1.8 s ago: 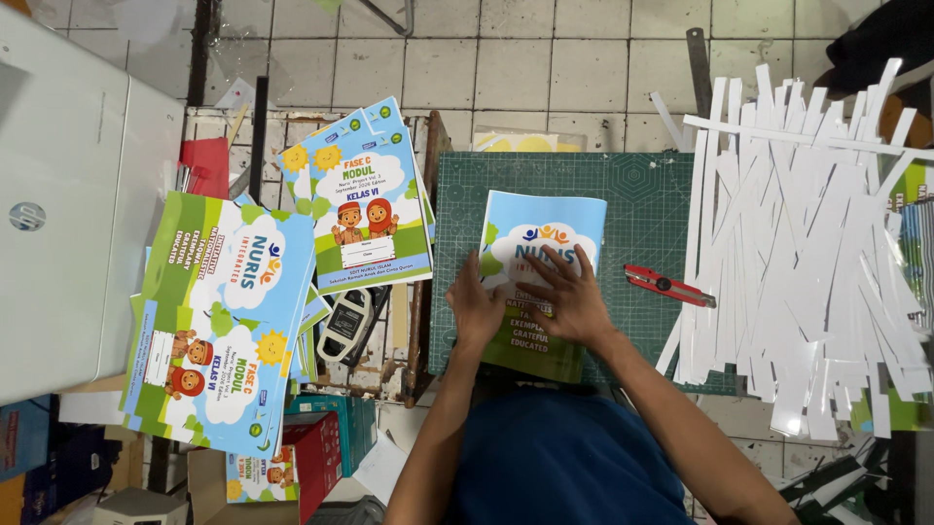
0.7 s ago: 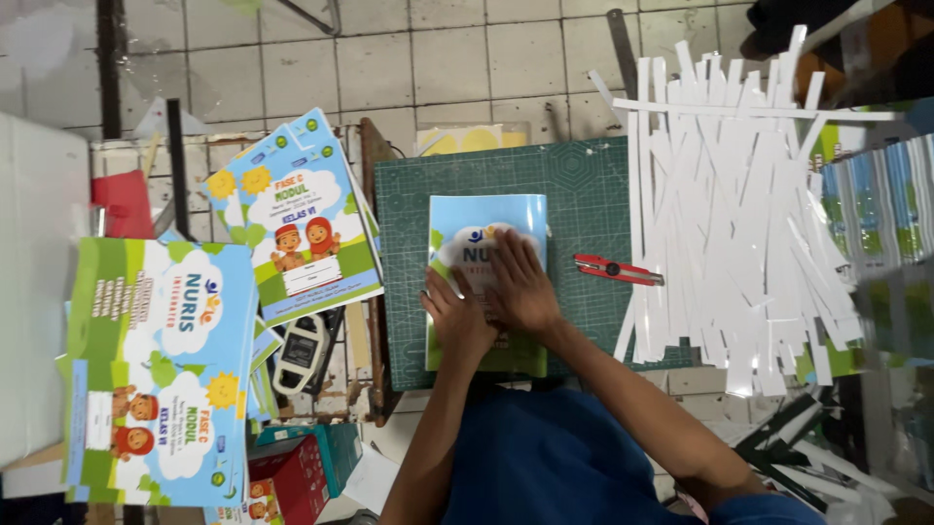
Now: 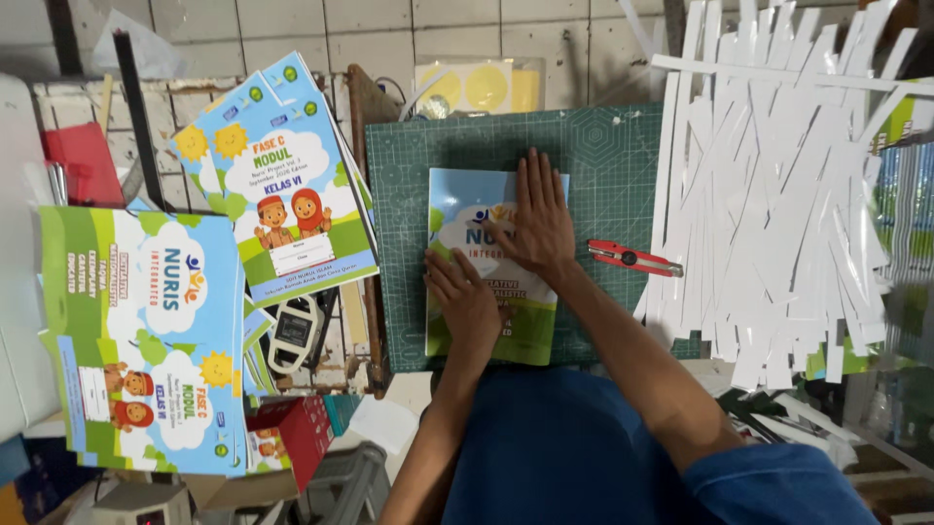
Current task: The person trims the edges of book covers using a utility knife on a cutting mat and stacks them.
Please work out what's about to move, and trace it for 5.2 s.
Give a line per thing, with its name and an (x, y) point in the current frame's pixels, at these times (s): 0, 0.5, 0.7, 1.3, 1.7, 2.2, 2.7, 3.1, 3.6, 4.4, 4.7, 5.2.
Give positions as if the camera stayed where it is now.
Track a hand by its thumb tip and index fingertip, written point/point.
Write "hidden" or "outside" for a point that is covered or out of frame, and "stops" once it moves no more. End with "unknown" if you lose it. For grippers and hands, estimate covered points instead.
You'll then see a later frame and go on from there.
red utility knife: (635, 258) (635, 258) (635, 258) (632, 258) (623, 249) (614, 257) (581, 354) (575, 332) (580, 258) (580, 254) (591, 166) (596, 150)
left hand: (512, 307)/(453, 254) (501, 292)/(453, 252) (502, 298)/(453, 255) (507, 301)/(516, 258) (537, 328)/(530, 260) (534, 312)/(537, 253) (535, 322)/(533, 251) (535, 320)/(529, 252) (540, 322)/(528, 251) (530, 302)/(536, 251) (545, 324)/(533, 252) (546, 327)/(533, 264)
right hand: (485, 223)/(529, 163) (510, 291)/(530, 254) (503, 292)/(530, 251) (615, 278)/(636, 238) (605, 260)/(616, 235) (601, 262)/(605, 245) (560, 354)/(564, 340) (565, 333)/(562, 319) (556, 254)/(564, 247) (568, 252)/(572, 238) (576, 165)/(584, 153) (579, 163)/(579, 151)

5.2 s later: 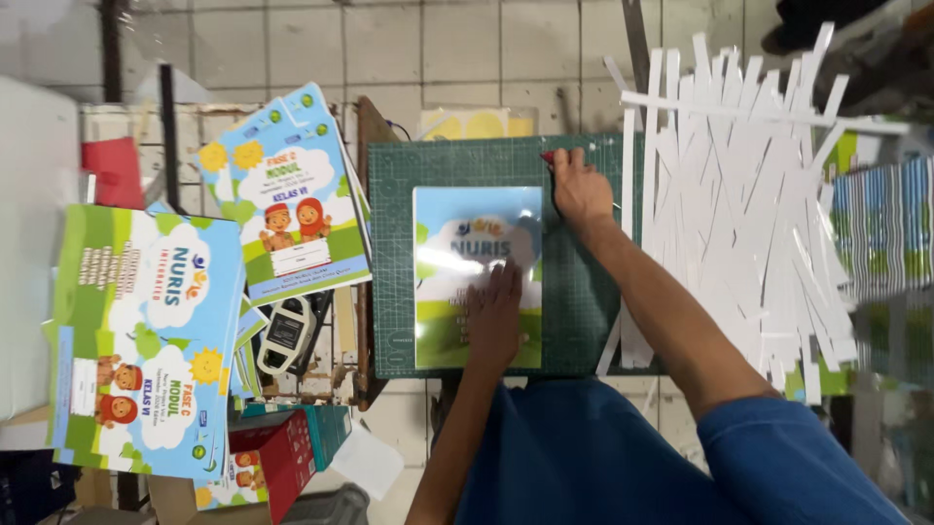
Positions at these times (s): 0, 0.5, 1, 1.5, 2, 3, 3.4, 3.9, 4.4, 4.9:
folded blue and green book cover: (477, 277) (476, 263) (479, 256) (481, 257) (480, 260) (454, 296) (468, 268) (469, 260) stops
red utility knife: (574, 168) (564, 173) (564, 253) (578, 338) (596, 355) (638, 294) (628, 269) (602, 293) (569, 342) (553, 223)
left hand: (524, 335)/(513, 272) (546, 328)/(502, 277) (537, 304)/(506, 269) (526, 301)/(507, 271) (523, 302)/(504, 269) (520, 359)/(495, 325) (535, 312)/(506, 266) (529, 302)/(510, 271) (522, 302)/(499, 269) (522, 304)/(502, 272)
right hand: (558, 180)/(559, 168) (546, 171)/(542, 158) (551, 253)/(532, 243) (570, 336)/(545, 322) (586, 358)/(562, 349) (506, 258)/(503, 247) (622, 272)/(616, 240) (586, 291)/(588, 280) (568, 348)/(550, 326) (537, 220)/(544, 216)

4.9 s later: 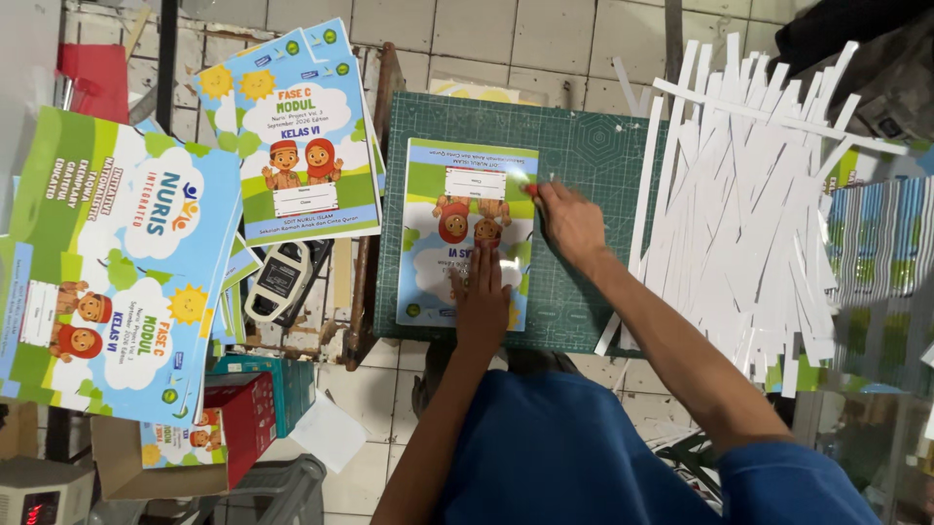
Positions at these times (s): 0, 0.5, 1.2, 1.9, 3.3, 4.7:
red utility knife: (558, 201) (560, 173) (559, 183) (548, 305) (563, 165) (619, 278)
left hand: (509, 287)/(493, 253) (511, 290)/(496, 255) (496, 303)/(459, 268) stops
right hand: (536, 204)/(543, 201) (547, 182)/(545, 175) (545, 175)/(540, 158) (535, 306)/(522, 287) (546, 152)/(542, 134) (590, 276)/(588, 248)

